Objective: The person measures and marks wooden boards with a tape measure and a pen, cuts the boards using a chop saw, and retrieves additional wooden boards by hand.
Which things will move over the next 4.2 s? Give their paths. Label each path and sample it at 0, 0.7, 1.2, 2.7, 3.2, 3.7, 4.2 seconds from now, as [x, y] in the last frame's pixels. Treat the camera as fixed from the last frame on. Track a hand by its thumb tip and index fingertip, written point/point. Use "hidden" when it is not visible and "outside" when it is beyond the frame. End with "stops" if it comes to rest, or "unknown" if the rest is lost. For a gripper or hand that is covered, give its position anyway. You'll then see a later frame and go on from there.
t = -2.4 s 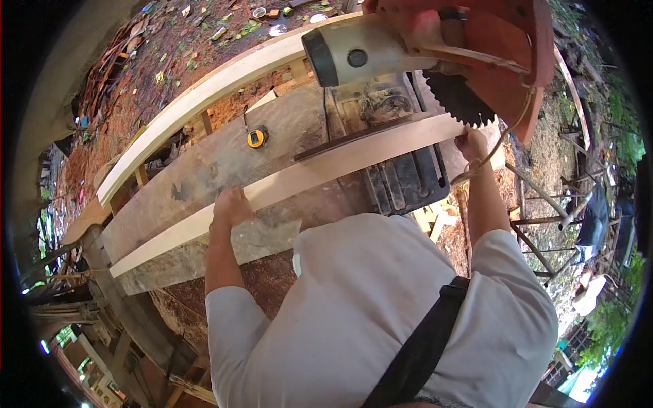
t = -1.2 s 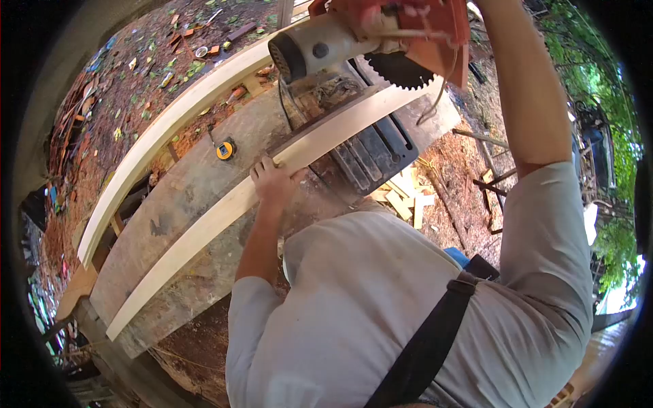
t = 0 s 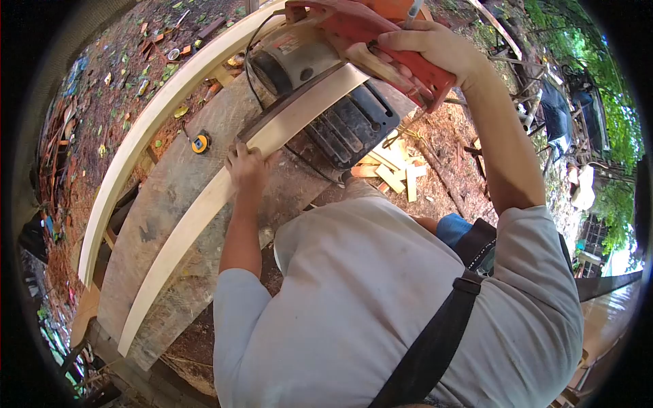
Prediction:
long pale wooden board: [235, 170] [233, 171] [232, 175] [232, 176] [231, 191] [229, 201] [226, 203]
red chop saw: [357, 46] [355, 42] [354, 44] [351, 46] [338, 2] outside outside
short wooden offcut: hidden hidden hidden hidden [394, 60] [394, 60] [412, 65]
white pen: [414, 9] [422, 18] [424, 22] [424, 59] [431, 0] hidden hidden
left hand: [276, 154]/[254, 154] [276, 153]/[253, 151] [277, 153]/[253, 152] [280, 153]/[255, 154] [275, 169]/[252, 161] [274, 187]/[259, 182] [245, 233]/[221, 229]
right hand: [384, 42]/[382, 43] [387, 47]/[383, 52] [387, 51]/[384, 54] [393, 84]/[385, 78] outside [419, 66]/[414, 67] [398, 75]/[397, 77]

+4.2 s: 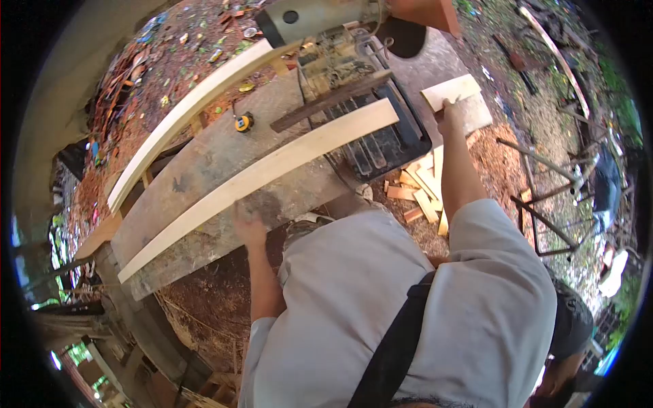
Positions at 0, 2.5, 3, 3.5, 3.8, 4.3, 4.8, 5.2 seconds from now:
long pale wooden board: [250, 181] [185, 113] [183, 107] [192, 104] [192, 104] [170, 123] stops
white pen: hidden [216, 82] [229, 70] [237, 63] [234, 70] [192, 128] [215, 191] [221, 216]
left hand: [257, 212]/[239, 202] [156, 154]/[158, 152] [155, 141]/[152, 133] [154, 144]/[152, 136] [152, 148]/[150, 136] [165, 177]/[163, 180] [173, 235]/[177, 232] [238, 306]/[241, 306]
right hand: [444, 101]/[443, 103] [220, 85]/[212, 72] [230, 73]/[224, 58] [238, 68]/[234, 57] [234, 69]/[229, 59] [189, 127]/[188, 108] [214, 191]/[206, 181] [219, 218]/[214, 205]

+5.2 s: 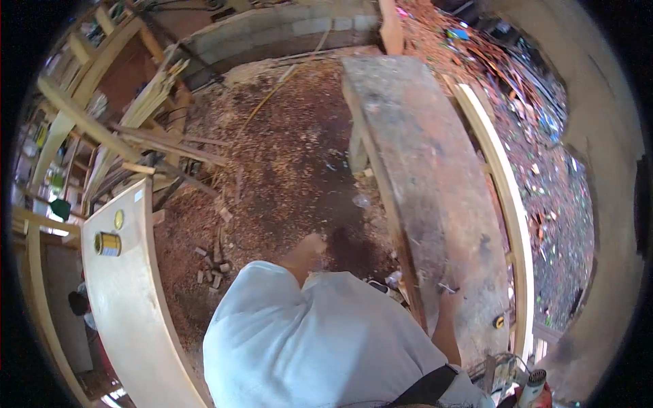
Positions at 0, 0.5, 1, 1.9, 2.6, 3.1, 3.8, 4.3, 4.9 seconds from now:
bundle of pale wooden boards: [138, 117] [138, 117] [138, 117] [138, 117] [130, 115] [136, 97] [138, 111] [153, 85] [203, 52]
left hand: [326, 247]/[321, 245] [255, 263]/[253, 267] [226, 173]/[222, 178] [149, 100]/[154, 101] [150, 92]/[151, 104] [168, 74]/[170, 82] [156, 87]/[163, 95] [188, 54]/[198, 61] [191, 55]/[196, 58]
right hand: [447, 287]/[459, 284] [429, 225]/[439, 224] [334, 74]/[339, 73] [255, 73]/[259, 74] [242, 64]/[243, 64] [189, 60]/[194, 64] [162, 82]/[164, 86] [196, 45]/[199, 50] outside

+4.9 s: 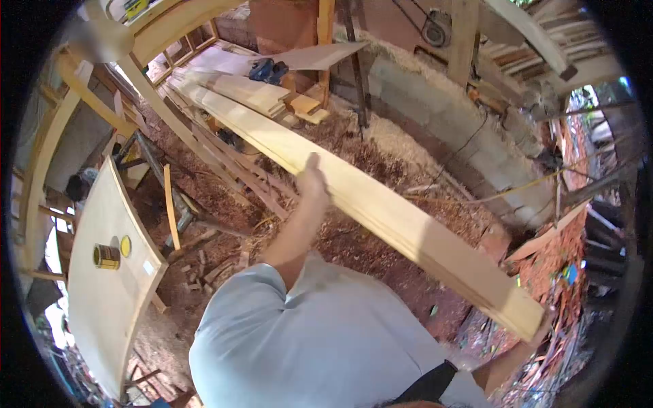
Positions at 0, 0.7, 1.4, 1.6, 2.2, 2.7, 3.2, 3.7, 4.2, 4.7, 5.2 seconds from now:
bundle of pale wooden boards: [332, 178] [323, 183] [364, 231] [358, 224] [326, 261] [367, 364] [359, 390] [351, 405] outside [373, 392] [366, 386]
left hand: [316, 154]/[323, 158] [270, 146]/[271, 155] [262, 98]/[264, 105] [254, 97]/[257, 105] [233, 150]/[253, 138] [361, 223]/[366, 220] [442, 294]/[437, 287] [428, 372]/[426, 360] [394, 407]/outside [396, 394]/[406, 394] [412, 367]/[421, 364]
right hand: [539, 304]/[530, 298] [457, 248]/[448, 238] [451, 277]/[448, 270] [442, 266]/[441, 269] outside/[463, 391] outside outside outside outside outside outside

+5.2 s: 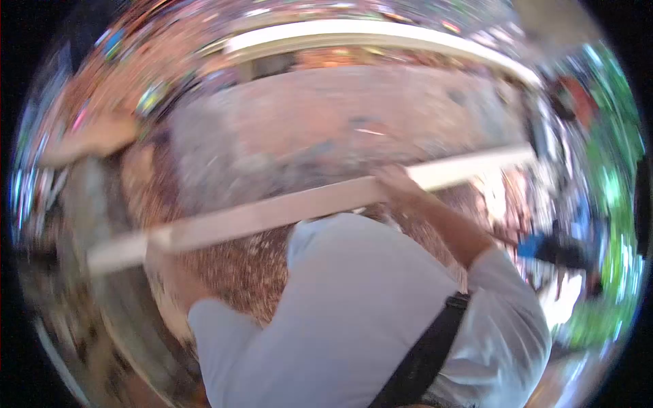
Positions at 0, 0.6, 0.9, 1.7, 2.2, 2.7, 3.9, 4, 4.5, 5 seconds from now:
bundle of pale wooden boards: [311, 204] [366, 191] [376, 194] [483, 181] [539, 159] stops
long pale wooden board: hidden hidden hidden [466, 129] [451, 116] [494, 124] [500, 128] [508, 127] [519, 127] [518, 127]
white pen: [394, 191] [392, 202] [386, 199] [497, 192] [526, 174] [543, 162] [542, 139] stops
left hand: [235, 241]/[225, 232] [215, 242]/[208, 238] [283, 187]/[279, 178] [399, 158]/[396, 142] [408, 126]/[398, 116] [493, 129]/[490, 120] [493, 127]/[489, 127] [493, 128]/[488, 126] [503, 126]/[497, 123] [515, 126]/[509, 122]
right hand: [382, 203]/[373, 175] [394, 192]/[386, 172] [388, 191]/[389, 171] [500, 186]/[505, 180] [507, 221]/[505, 223] [544, 154]/[544, 153] [543, 135]/[545, 133] stops

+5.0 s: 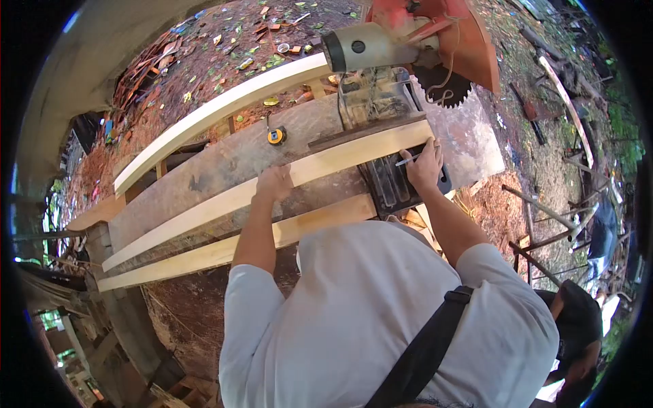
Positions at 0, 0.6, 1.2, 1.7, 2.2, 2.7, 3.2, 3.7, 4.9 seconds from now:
red chop saw: [423, 46] [423, 46] [423, 46] [423, 46] [420, 41] [426, 88] [424, 96] [428, 105] [422, 88]
long pale wooden board: [260, 187] [260, 186] [263, 184] [272, 182] [269, 183] [273, 180] stops
white pen: [406, 161] [407, 161] [406, 161] [413, 137] [424, 100] [436, 40] hidden hidden [466, 119]
left hand: [287, 175]/[286, 170] [287, 167]/[284, 169] [290, 176]/[287, 170] [330, 175]/[315, 166] [328, 175]/[313, 166] [332, 176]/[314, 165] [336, 175]/[315, 161] [337, 175]/[316, 162] [331, 179]/[316, 167]
right hand: [404, 152]/[433, 138] [405, 153]/[433, 138] [404, 153]/[432, 138] [431, 165]/[430, 155] outside [412, 75]/[425, 88] [417, 61]/[410, 58] [429, 80]/[432, 76] [451, 114]/[460, 107]

